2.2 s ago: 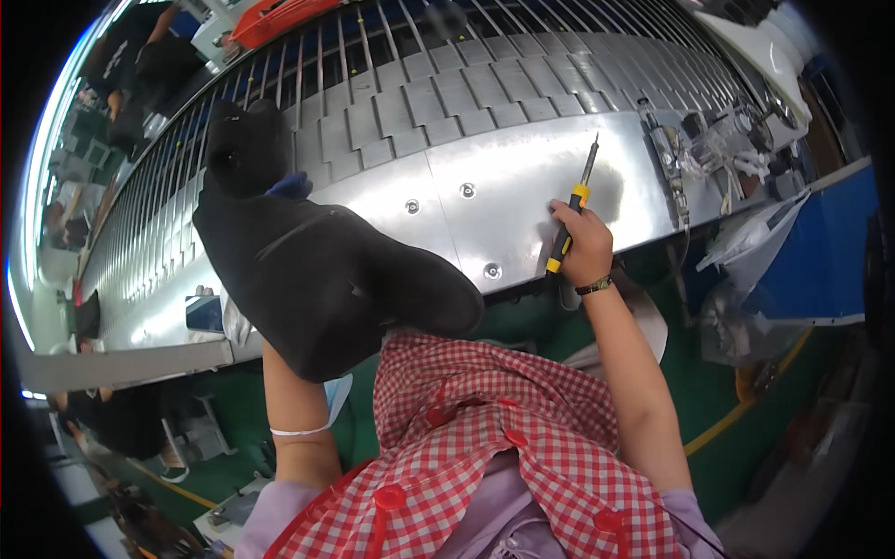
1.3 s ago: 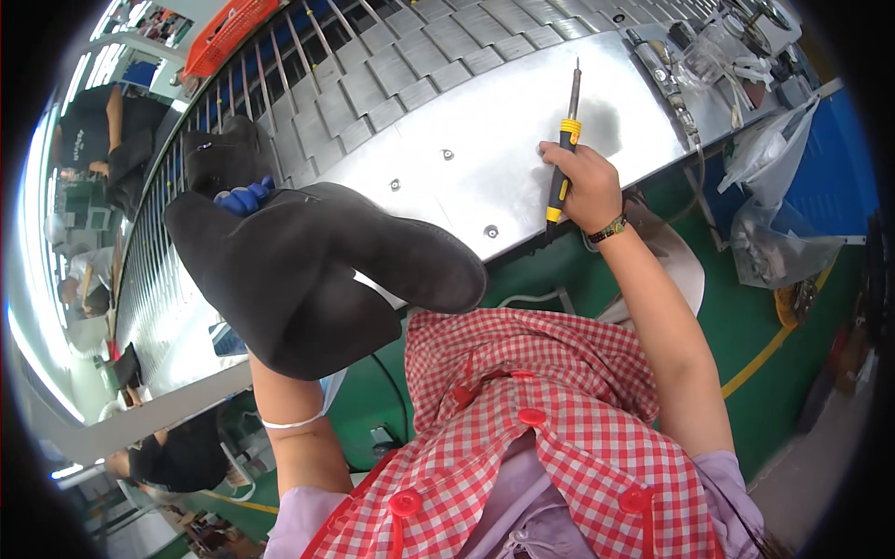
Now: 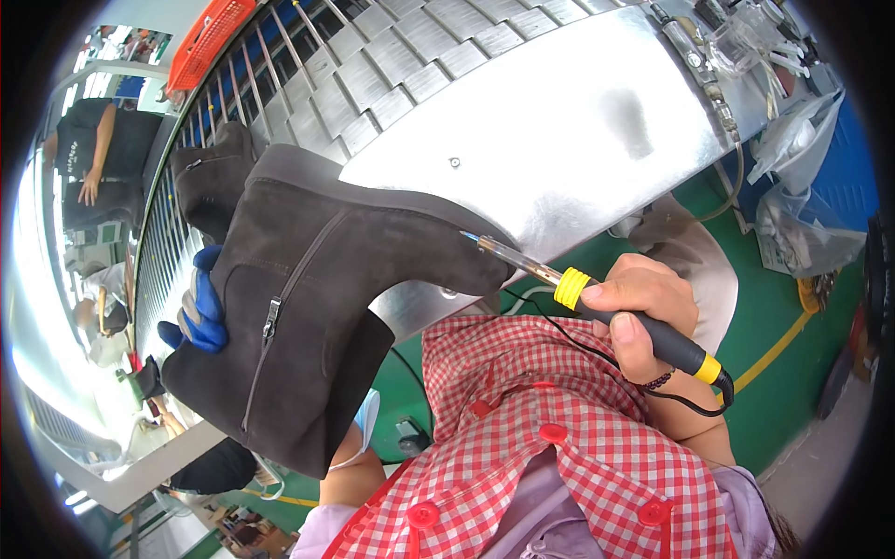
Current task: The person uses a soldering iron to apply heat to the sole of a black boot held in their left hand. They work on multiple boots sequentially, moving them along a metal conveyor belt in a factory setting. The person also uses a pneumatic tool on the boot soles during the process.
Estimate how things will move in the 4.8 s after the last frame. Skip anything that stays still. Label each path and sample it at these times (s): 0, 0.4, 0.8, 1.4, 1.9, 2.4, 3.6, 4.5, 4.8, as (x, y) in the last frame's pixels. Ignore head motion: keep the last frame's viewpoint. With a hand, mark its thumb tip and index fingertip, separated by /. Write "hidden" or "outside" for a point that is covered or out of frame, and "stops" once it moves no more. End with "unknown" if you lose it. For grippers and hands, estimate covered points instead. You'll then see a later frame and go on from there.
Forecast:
yellow and black soldering iron: (594, 299) (586, 293) (598, 310) (584, 302) (591, 302) (578, 322) (560, 310) (587, 139) (599, 146)
black suede boot: (310, 282) (308, 278) (307, 283) (299, 292) (301, 300) (299, 307) (304, 295) (280, 319) (269, 340)
left hand: (192, 313)/(225, 298) (207, 299)/(230, 286) (216, 292)/(228, 280) (225, 291)/(219, 279) (251, 291)/(223, 289) (292, 302)/(260, 282) (283, 314)/(264, 299) (253, 252)/(239, 224) (140, 342)/(143, 276)
right hand: (607, 320)/(593, 299) (598, 312)/(584, 292) (613, 328)/(600, 313) (598, 321)/(584, 303) (603, 318)/(592, 303) (584, 341)/(576, 325) (561, 328)/(554, 309) (566, 172)/(578, 156) (582, 168)/(583, 152)

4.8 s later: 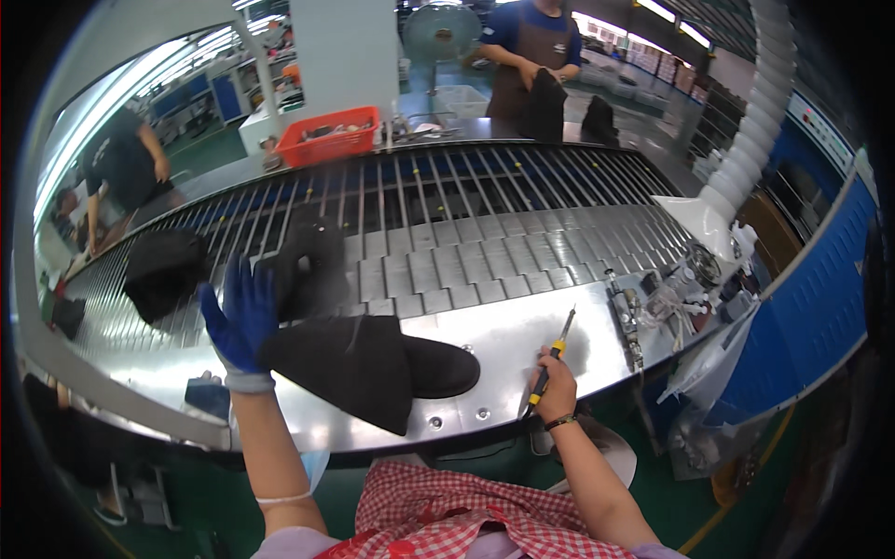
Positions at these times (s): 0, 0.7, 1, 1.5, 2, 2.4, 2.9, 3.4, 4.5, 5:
black suede boot: (366, 366) (366, 366) (366, 366) (366, 366) (366, 366) (366, 366) (366, 366) (366, 366) (312, 318) (360, 342)
left hand: (197, 288)/(235, 256) (504, 139)/(495, 112) (468, 280)/(478, 269) (485, 283)/(490, 271) (495, 290)/(494, 275) (485, 285)/(498, 275) (493, 288)/(501, 276) (487, 308)/(488, 300) (309, 299)/(271, 265) (298, 337)/(291, 306)

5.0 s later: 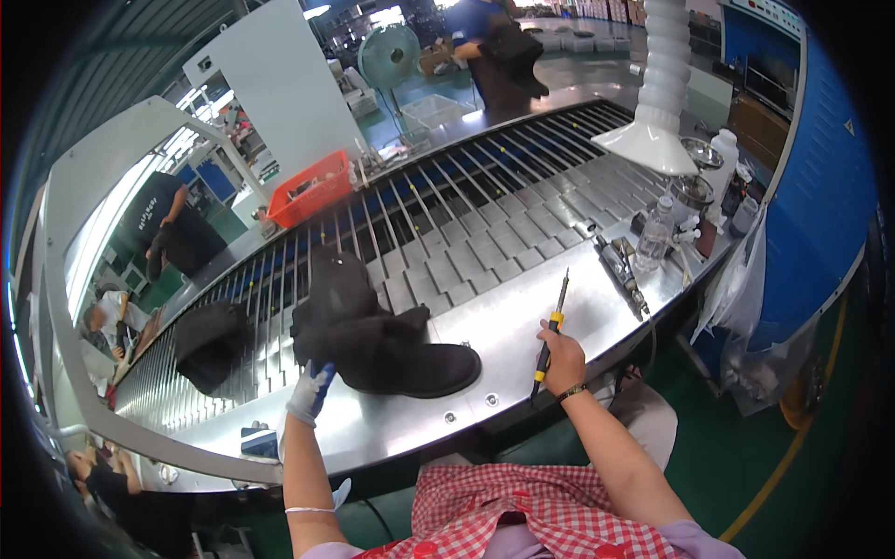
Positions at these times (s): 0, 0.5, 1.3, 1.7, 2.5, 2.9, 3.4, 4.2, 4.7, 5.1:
yellow and black soldering iron: (552, 330) (554, 332) (537, 366) (527, 362) (501, 419) (513, 394) (502, 396) (573, 342) (566, 327) (568, 332)
black suede boot: (385, 356) (393, 393) hidden hidden (404, 397) (407, 397) (410, 397) (377, 393) (354, 386) (393, 241)
left hand: (330, 365)/(321, 342) (342, 430)/(339, 403) unknown
right hand: (548, 350)/(542, 335) (538, 348)/(545, 334) (533, 365)/(531, 360) (523, 358)/(520, 355) (497, 427)/(494, 416) (512, 398)/(509, 387) (498, 400)/(494, 389) (560, 355)/(559, 346) stops

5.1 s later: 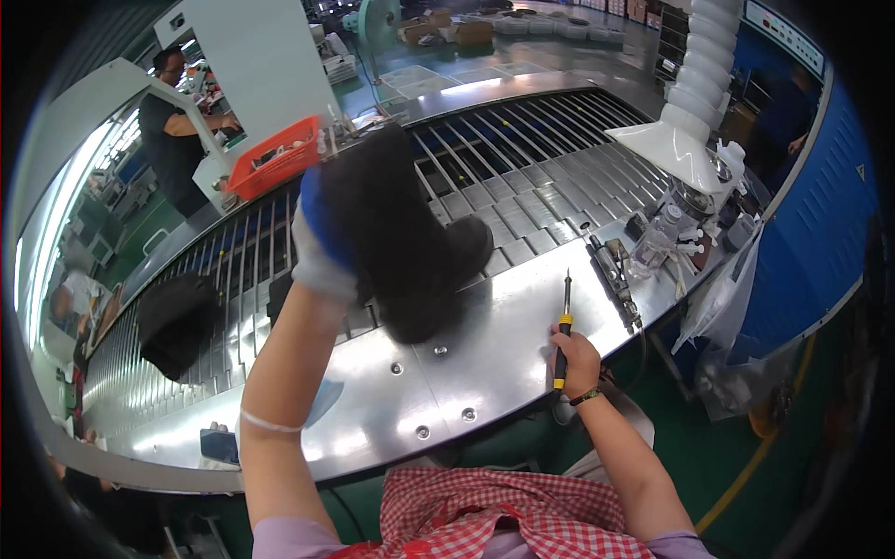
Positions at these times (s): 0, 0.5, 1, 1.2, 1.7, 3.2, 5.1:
black suede boot: (399, 231) (425, 201) (466, 193) stops
black suede boot: (281, 296) (281, 296) (324, 265) (312, 258) (296, 229) (435, 445) (382, 352)
left hand: (326, 166)/(374, 147) (405, 225)/(427, 230) (282, 278)/(309, 261) (250, 255)/(269, 232) (228, 171)/(244, 159) (365, 489)/(371, 448) (350, 382)/(334, 361)

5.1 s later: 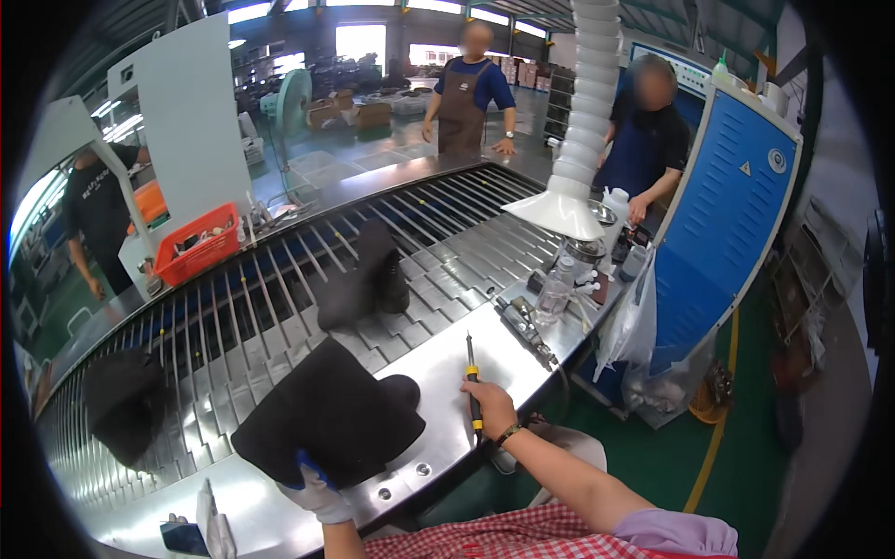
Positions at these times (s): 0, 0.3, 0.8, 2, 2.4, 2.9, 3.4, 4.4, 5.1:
black suede boot: (333, 416) (331, 420) (333, 420) (328, 419) (325, 419) (329, 416) (319, 420) (312, 420) (319, 419)
left hand: (298, 459)/(277, 443) (297, 466)/(274, 454) (301, 463)/(276, 450) (296, 462)/(267, 451) (288, 459)/(265, 450) (296, 457)/(275, 445) (287, 458)/(266, 445) (271, 466)/(251, 452) (276, 454)/(264, 436)

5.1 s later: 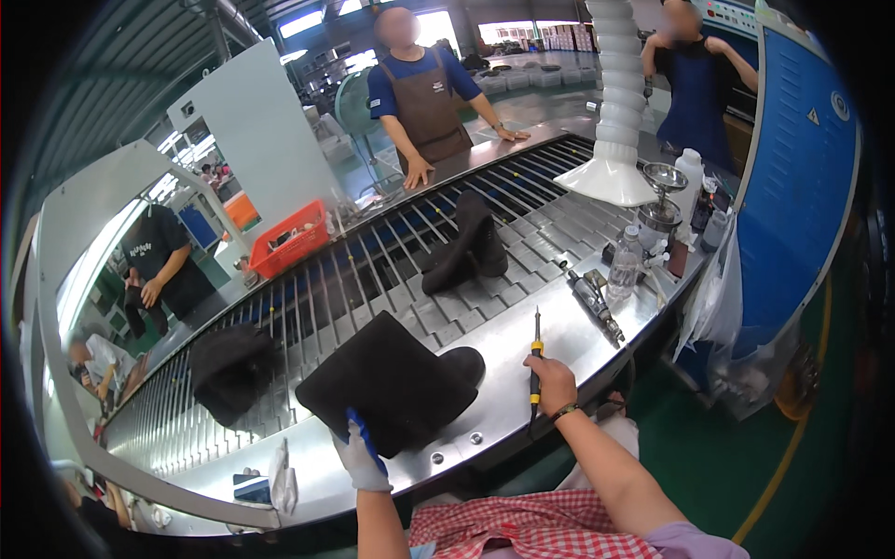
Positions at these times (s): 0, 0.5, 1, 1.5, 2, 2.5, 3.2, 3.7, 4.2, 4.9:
yellow and black soldering iron: (536, 358) (531, 360) (559, 365) (511, 392) (486, 398) (476, 399) (504, 427) (482, 418) (488, 430) (482, 430)
black suede boot: (389, 386) (380, 382) (339, 438) (334, 454) (331, 456) (327, 457) (321, 457) (317, 457) (311, 459) (303, 459)
left hand: (345, 414)/(339, 400) (325, 383)/(319, 369) (294, 421)/(301, 397) (275, 448)/(275, 428) (274, 438)/(276, 420) (271, 437)/(273, 422) (270, 439)/(273, 426) (267, 446)/(270, 433) (264, 445)/(267, 432) (269, 439)/(272, 428)
right hand: (539, 372)/(530, 364) (535, 374)/(526, 365) (553, 377)/(553, 368) (537, 388)/(523, 385) (503, 396)/(495, 393) (490, 398)/(482, 395) (516, 427)/(510, 425) (495, 421)/(488, 414) (498, 435)/(491, 427) (490, 436)/(483, 428)

